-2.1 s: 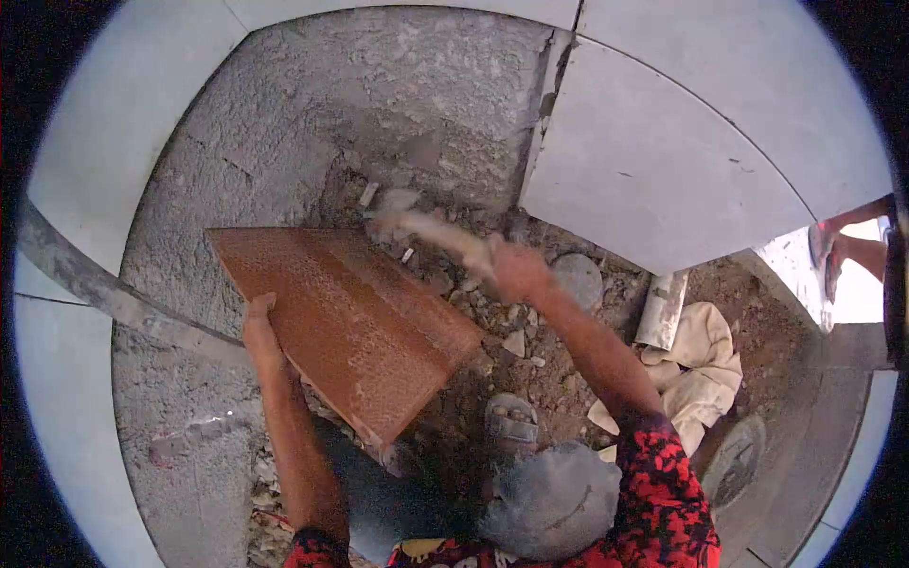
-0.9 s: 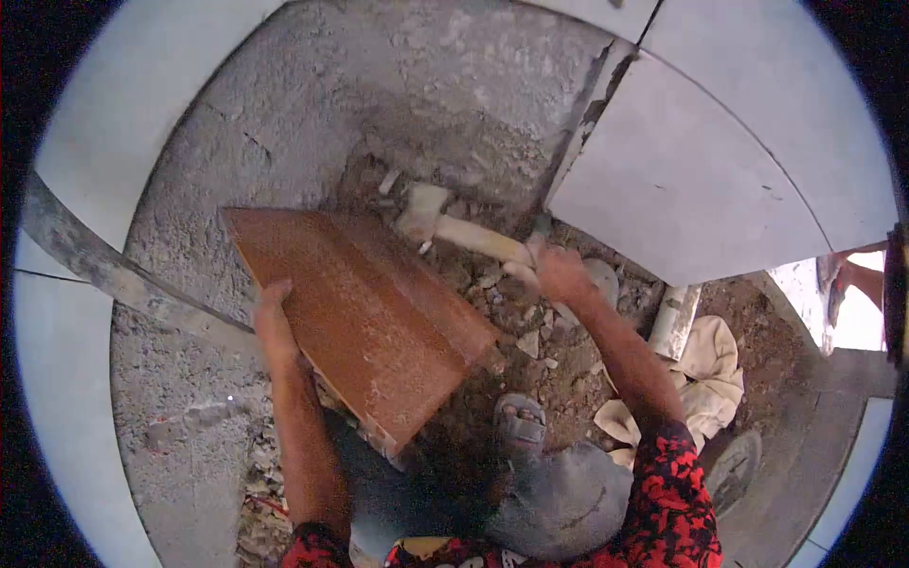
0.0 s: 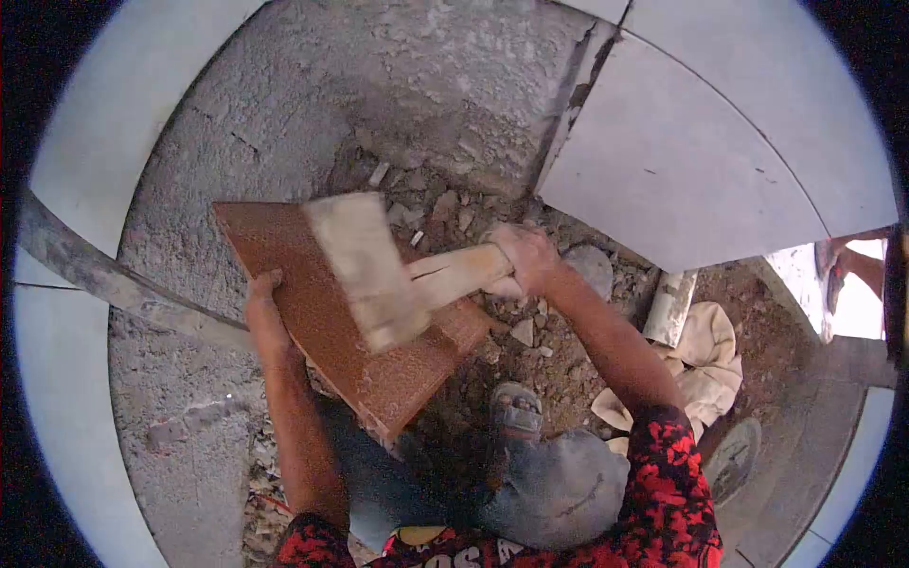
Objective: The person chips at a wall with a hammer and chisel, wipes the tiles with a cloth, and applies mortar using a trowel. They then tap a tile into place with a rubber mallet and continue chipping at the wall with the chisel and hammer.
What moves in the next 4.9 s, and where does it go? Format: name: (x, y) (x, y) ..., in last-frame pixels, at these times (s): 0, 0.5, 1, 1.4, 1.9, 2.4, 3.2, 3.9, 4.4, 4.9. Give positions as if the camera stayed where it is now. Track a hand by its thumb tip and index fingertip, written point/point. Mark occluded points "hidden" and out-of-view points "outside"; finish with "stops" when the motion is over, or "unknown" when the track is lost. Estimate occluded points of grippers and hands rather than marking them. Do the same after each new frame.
wooden-handled hatchet hammer: (419, 281) (440, 216) (480, 189) (481, 192) (449, 183) (414, 189) (453, 169) (464, 213) (484, 196) (423, 195)
right hand: (488, 272)/(501, 238) (485, 255)/(498, 224) (504, 238)/(523, 226) (503, 233)/(524, 213) (487, 231)/(510, 223) (464, 246)/(483, 221) (500, 223)/(508, 201) (508, 247)/(524, 221) (518, 233)/(538, 217) (476, 236)/(497, 212)

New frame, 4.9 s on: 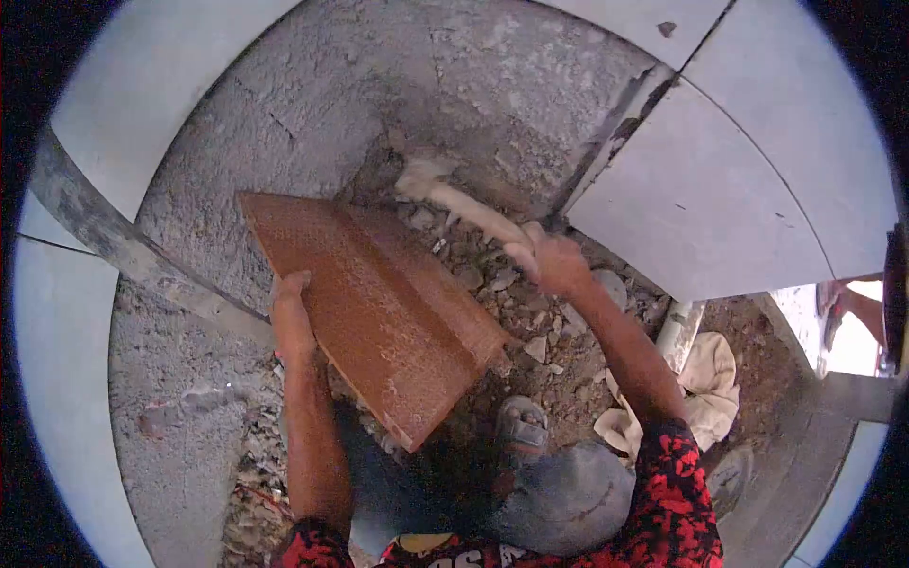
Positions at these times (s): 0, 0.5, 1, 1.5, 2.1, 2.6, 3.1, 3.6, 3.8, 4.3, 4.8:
wooden-handled hatchet hammer: (462, 204) (408, 211) (412, 209) (404, 190) (357, 186) (353, 144) (397, 107) (465, 115) (492, 124) (573, 223) (531, 209)
large terracotta-backed tile: (375, 307) (374, 307) (376, 305) (375, 305) (376, 309) (373, 298) (370, 293) (354, 301) (360, 319) (333, 359) (259, 438)
left hand: (301, 276)/(303, 262) (303, 281)/(306, 269) (303, 275)/(308, 263) (303, 274)/(306, 258) (306, 274)/(306, 254) (302, 276)/(307, 265) (304, 266)/(302, 239) (332, 269)/(317, 238) (331, 271)/(312, 239) (317, 316)/(320, 264) (237, 472)/(244, 405)
right hand: (511, 250)/(530, 229) (480, 244)/(500, 223) (471, 240)/(484, 215) (460, 228)/(478, 201) (411, 213)/(428, 164) (399, 200)/(421, 172) (410, 161)/(428, 140) (442, 188)/(464, 176) (461, 215)/(485, 213) (539, 289)/(559, 277) (501, 268)/(520, 260)

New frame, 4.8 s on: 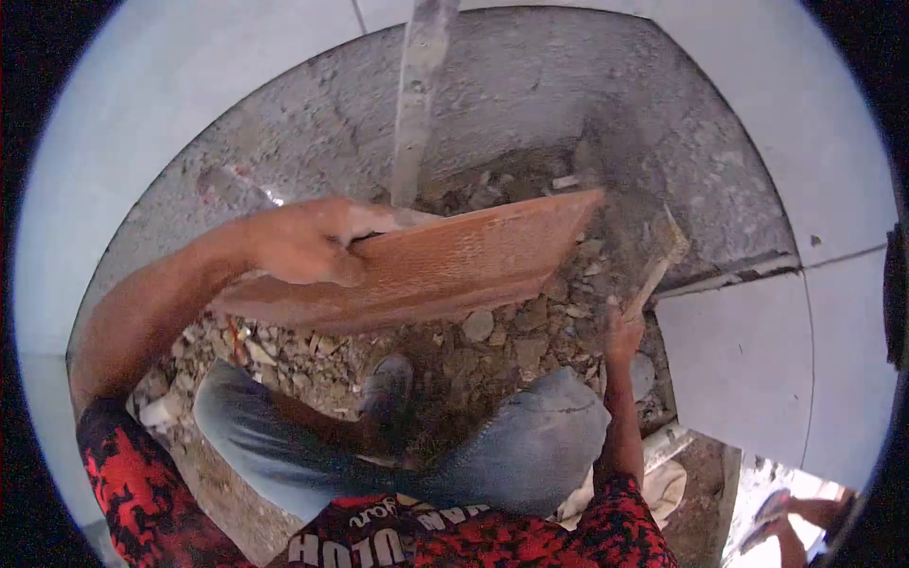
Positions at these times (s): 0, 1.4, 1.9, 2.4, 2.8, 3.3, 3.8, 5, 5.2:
wooden-handled hatchet hammer: (652, 277) hidden hidden (573, 399) (565, 387) (570, 411) (563, 425) stops
large terracotta-backed tile: (419, 267) hidden hidden hidden hidden hidden hidden (288, 248) (288, 248)

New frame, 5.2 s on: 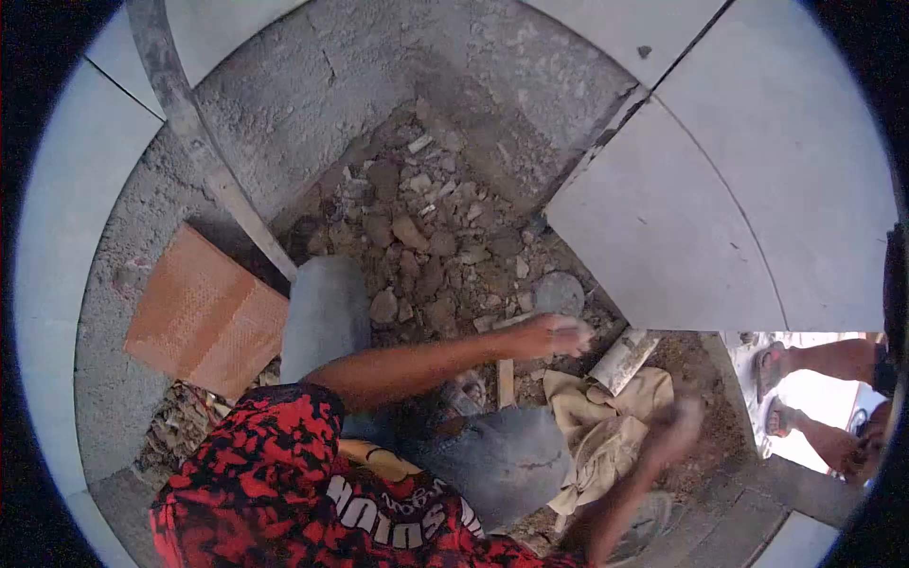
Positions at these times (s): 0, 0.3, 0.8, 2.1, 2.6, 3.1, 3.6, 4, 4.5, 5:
wooden-handled hatchet hammer: (506, 379) (510, 362) (517, 332) (488, 114) (438, 111) (492, 67) (501, 62) (516, 198) (545, 226) (514, 214)
metal chisel: (739, 392) (506, 297) (395, 208) (374, 167) (370, 155) (374, 162) (377, 161) (390, 163) (486, 88) (489, 85)
left hand: (581, 338)/(588, 340) (514, 306)/(509, 299) (397, 187)/(406, 194) (369, 158)/(381, 157) (368, 151)/(380, 151) (367, 149)/(382, 149) (374, 149)/(386, 150) (388, 144)/(407, 145) (490, 61)/(506, 69) (494, 58)/(505, 61)
right hand: (677, 404)/(676, 402) (514, 338)/(514, 334) (488, 358)/(499, 344) (472, 137)/(487, 123) (412, 111)/(446, 98) (467, 82)/(501, 74) (473, 79)/(509, 85) (450, 220)/(497, 200) (508, 233)/(541, 217) (500, 223)/(519, 210)

